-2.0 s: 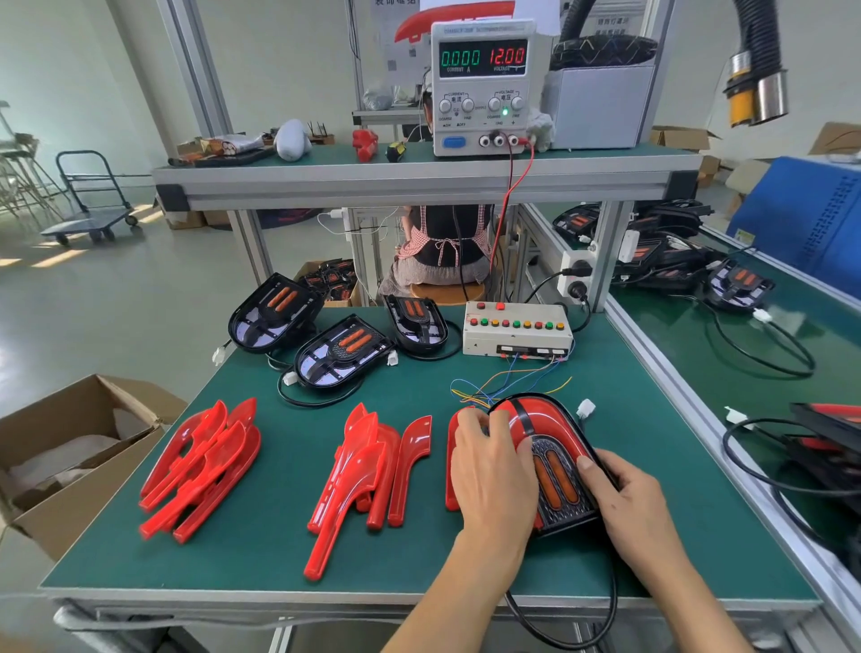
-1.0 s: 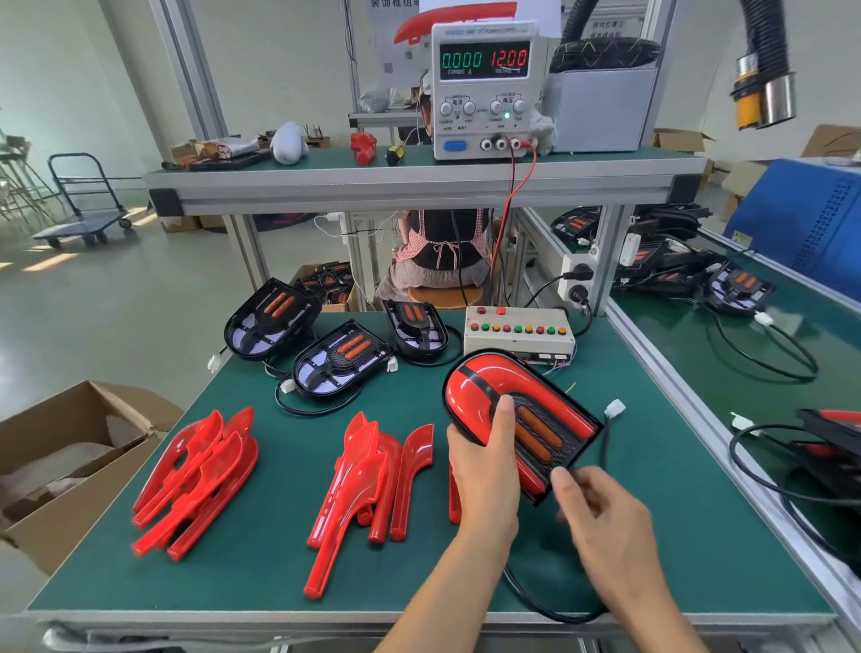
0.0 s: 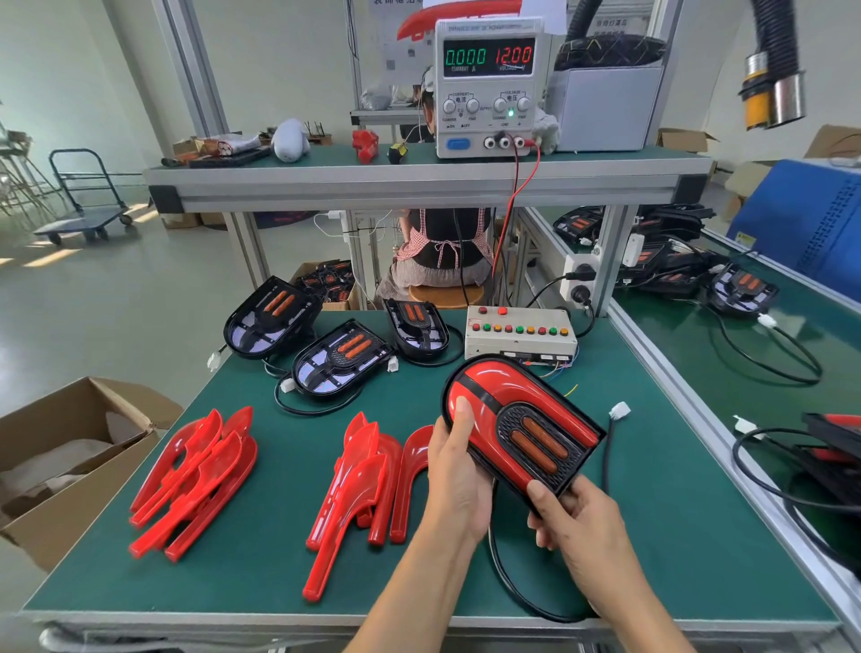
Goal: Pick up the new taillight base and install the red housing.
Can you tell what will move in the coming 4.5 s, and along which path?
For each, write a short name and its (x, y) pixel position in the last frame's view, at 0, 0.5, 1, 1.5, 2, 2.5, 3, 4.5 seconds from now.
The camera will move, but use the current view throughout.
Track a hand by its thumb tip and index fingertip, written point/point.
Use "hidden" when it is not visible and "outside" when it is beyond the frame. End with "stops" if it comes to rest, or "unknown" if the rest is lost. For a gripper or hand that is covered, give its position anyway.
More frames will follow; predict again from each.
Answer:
red and black taillight with cable: (523, 428) (521, 429) (518, 432) (514, 436) (518, 458) (542, 457) (554, 457) (538, 461)
left hand: (469, 397)/(478, 398) (465, 400)/(479, 398) (456, 395)/(475, 400) (462, 398)/(470, 397) (489, 410)/(498, 406) (509, 415)/(512, 403) (519, 423)/(522, 408) (489, 422)/(501, 424)
right hand: (526, 484)/(529, 485) (524, 488)/(529, 489) (522, 491)/(525, 485) (529, 475)/(538, 466) (505, 402)/(520, 369) (503, 409)/(518, 393) (520, 422)/(536, 389) (612, 466)/(618, 461)

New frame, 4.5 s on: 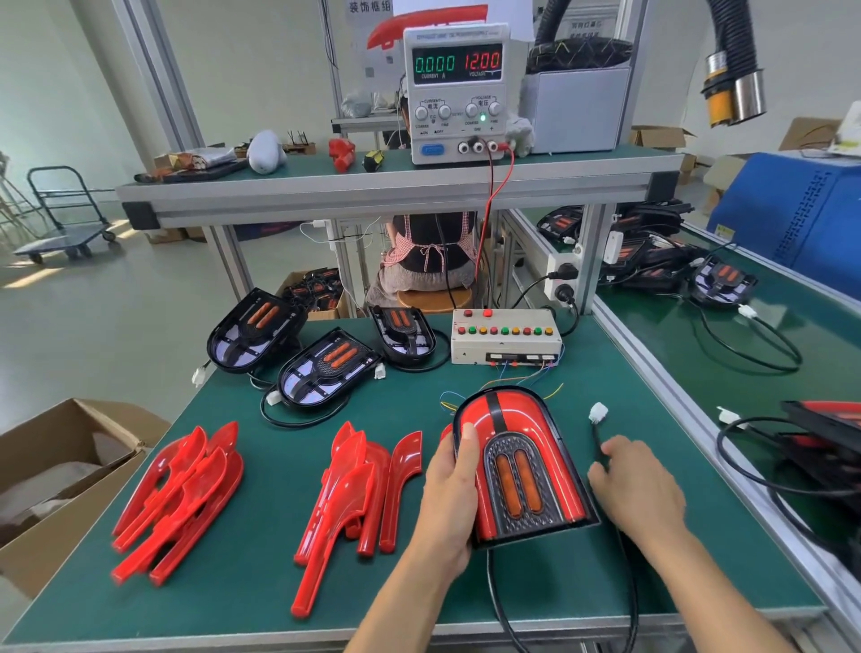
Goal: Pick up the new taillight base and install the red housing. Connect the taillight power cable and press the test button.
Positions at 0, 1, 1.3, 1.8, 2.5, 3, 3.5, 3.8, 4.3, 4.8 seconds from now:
red and black taillight with cable: (518, 464) (577, 497) (598, 498) (596, 489) stops
white test connector with colored wires: hidden (502, 452) (502, 452) (498, 430) (512, 423) (511, 406) (515, 404) (520, 405) stops
left hand: (473, 426)/(486, 428) (554, 456)/(554, 449) (575, 455)/(570, 459) (513, 436)/(501, 427) (505, 418)/(512, 420) (502, 405)/(513, 405) (500, 412)/(519, 406) (500, 413)/(520, 399) (499, 422)/(521, 396) (502, 431)/(530, 401)
right hand: (600, 463)/(605, 458) (622, 467)/(609, 452) (652, 423)/(657, 426) (627, 384)/(638, 385) (566, 408)/(567, 418) (542, 419)/(543, 416) (541, 420)/(539, 418) (544, 422)/(548, 420) (538, 420)/(547, 429) (538, 421)/(554, 438)

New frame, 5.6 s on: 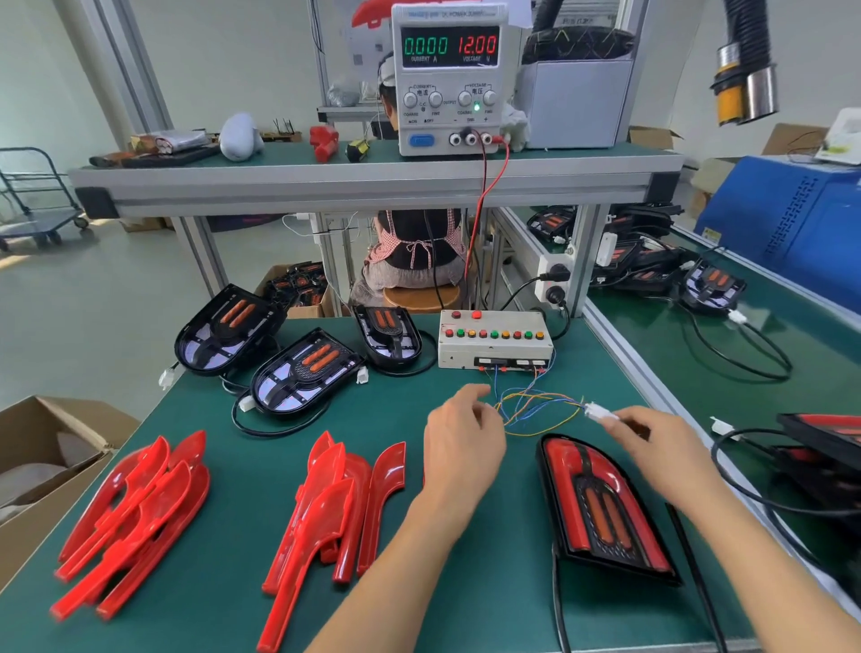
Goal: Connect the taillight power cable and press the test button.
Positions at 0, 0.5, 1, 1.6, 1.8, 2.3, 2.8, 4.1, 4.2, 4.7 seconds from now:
red and black taillight with cable: (605, 509) (605, 509) (605, 509) (551, 464) (547, 417) (538, 419) (541, 419) (544, 417) stops
white test connector with colored wires: (593, 411) (590, 429) (598, 407) stops
left hand: (483, 410)/(488, 386) (462, 373)/(460, 352) (446, 361)/(445, 329) (445, 361)/(446, 329) (446, 361)/(447, 329) (445, 360)/(446, 331) (446, 362)/(448, 334) (456, 365)/(469, 327) (457, 366)/(470, 328) (481, 360)/(495, 326)
right hand: (603, 419)/(605, 433) (602, 445)/(599, 429) (656, 528)/(672, 570) (591, 483)/(578, 494) (584, 453)/(569, 446) (581, 446)/(563, 443) (582, 445)/(563, 443) (583, 446)/(562, 447) (582, 446)/(561, 446) (585, 439)/(563, 443)

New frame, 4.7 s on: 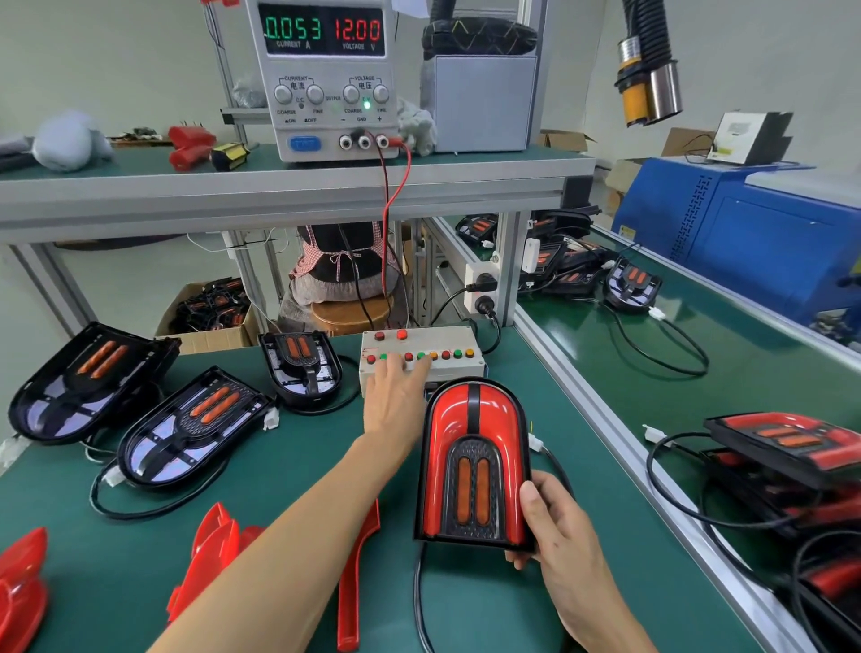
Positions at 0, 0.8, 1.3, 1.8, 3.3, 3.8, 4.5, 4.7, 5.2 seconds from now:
red and black taillight with cable: (474, 464) (475, 463) (475, 463) (475, 464) (524, 558) (497, 581) stops
white test connector with colored wires: (534, 442) (534, 442) (534, 442) (534, 442) (534, 442) (534, 442) (520, 460) (505, 443) (467, 412)
left hand: (407, 389)/(420, 348) (456, 378)/(456, 349) (454, 382)/(455, 347) (444, 379)/(448, 343) (425, 453)/(471, 489) (449, 453)/(436, 498) (451, 448)/(440, 476) (464, 429)/(460, 463) (466, 405)/(483, 418)
right hand: (519, 481)/(497, 485) (521, 487)/(498, 490) (520, 484)/(499, 487) (524, 484)/(500, 488) (578, 529)/(541, 555) (528, 528)/(515, 572) (522, 460)/(536, 464) (502, 454)/(517, 454) (464, 417)/(480, 429)

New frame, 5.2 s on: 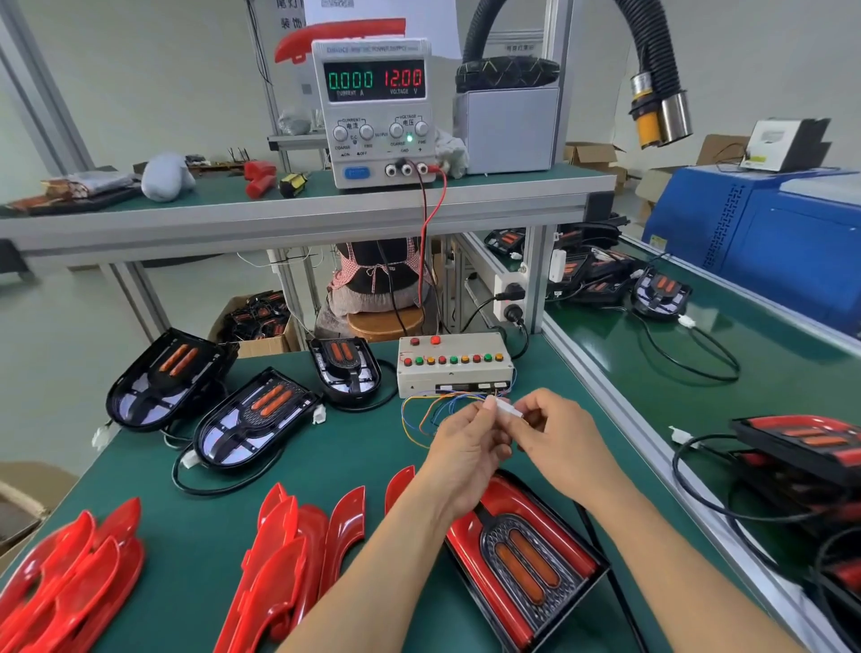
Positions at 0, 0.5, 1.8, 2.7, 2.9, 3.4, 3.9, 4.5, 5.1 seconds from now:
red and black taillight with cable: (522, 559) (522, 559) (522, 559) (526, 554) (531, 562) (543, 566) (683, 637) (642, 525) outside
white test connector with colored wires: (498, 404) (495, 404) (493, 430) (518, 465) stops
left hand: (496, 400)/(513, 412) (493, 401)/(504, 414) (471, 412)/(472, 449) (483, 563)/(471, 576) (491, 564)/(475, 583) (492, 579)/(497, 552) (601, 577)/(623, 505) (596, 527)/(616, 495) (837, 565)/outside
right hand: (495, 410)/(510, 421) (497, 411)/(515, 423) (541, 451)/(541, 438) outside outside outside/(701, 631) outside outside/(734, 555) outside

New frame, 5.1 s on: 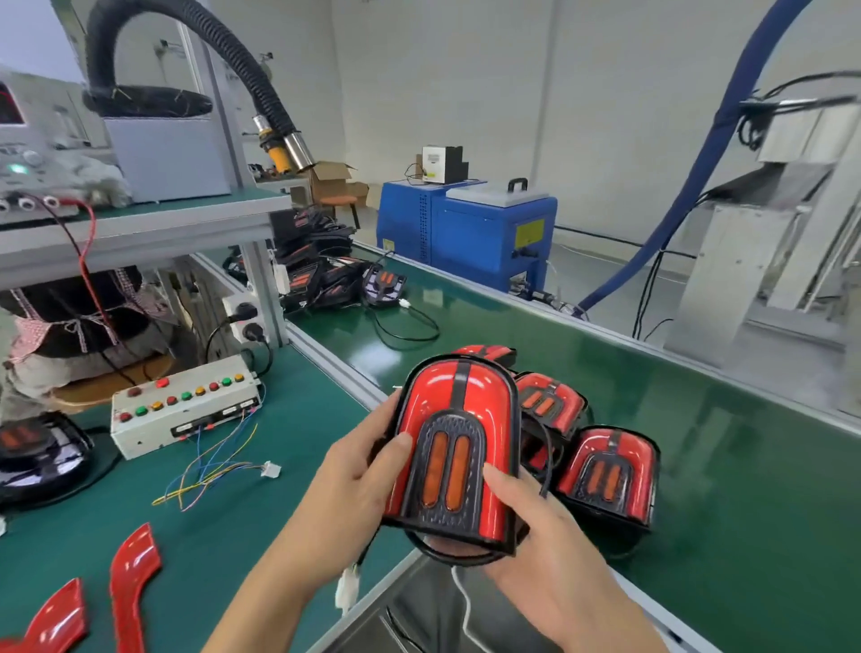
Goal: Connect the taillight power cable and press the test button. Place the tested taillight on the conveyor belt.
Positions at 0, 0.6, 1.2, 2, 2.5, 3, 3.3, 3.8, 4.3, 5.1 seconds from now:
red and black taillight with cable: (455, 455) (635, 449) (610, 448) (590, 449) hidden hidden hidden hidden hidden hidden
black taillight base with cable: outside outside outside outside outside outside outside outside outside (115, 509)
left hand: (409, 429)/(431, 386) (578, 483)/(567, 474) (576, 521)/(573, 498) (431, 566)/(452, 547) outside/(13, 602) outside outside outside outside (38, 427)/(69, 413)
right hand: (471, 470)/(451, 438) (649, 443)/(629, 436) (627, 428)/(689, 452) (620, 415)/(602, 396) (202, 498)/(234, 535) (197, 529)/(221, 557) (191, 532)/(217, 554) (190, 535)/(214, 554) (193, 534)/(215, 554) (131, 445)/(108, 436)

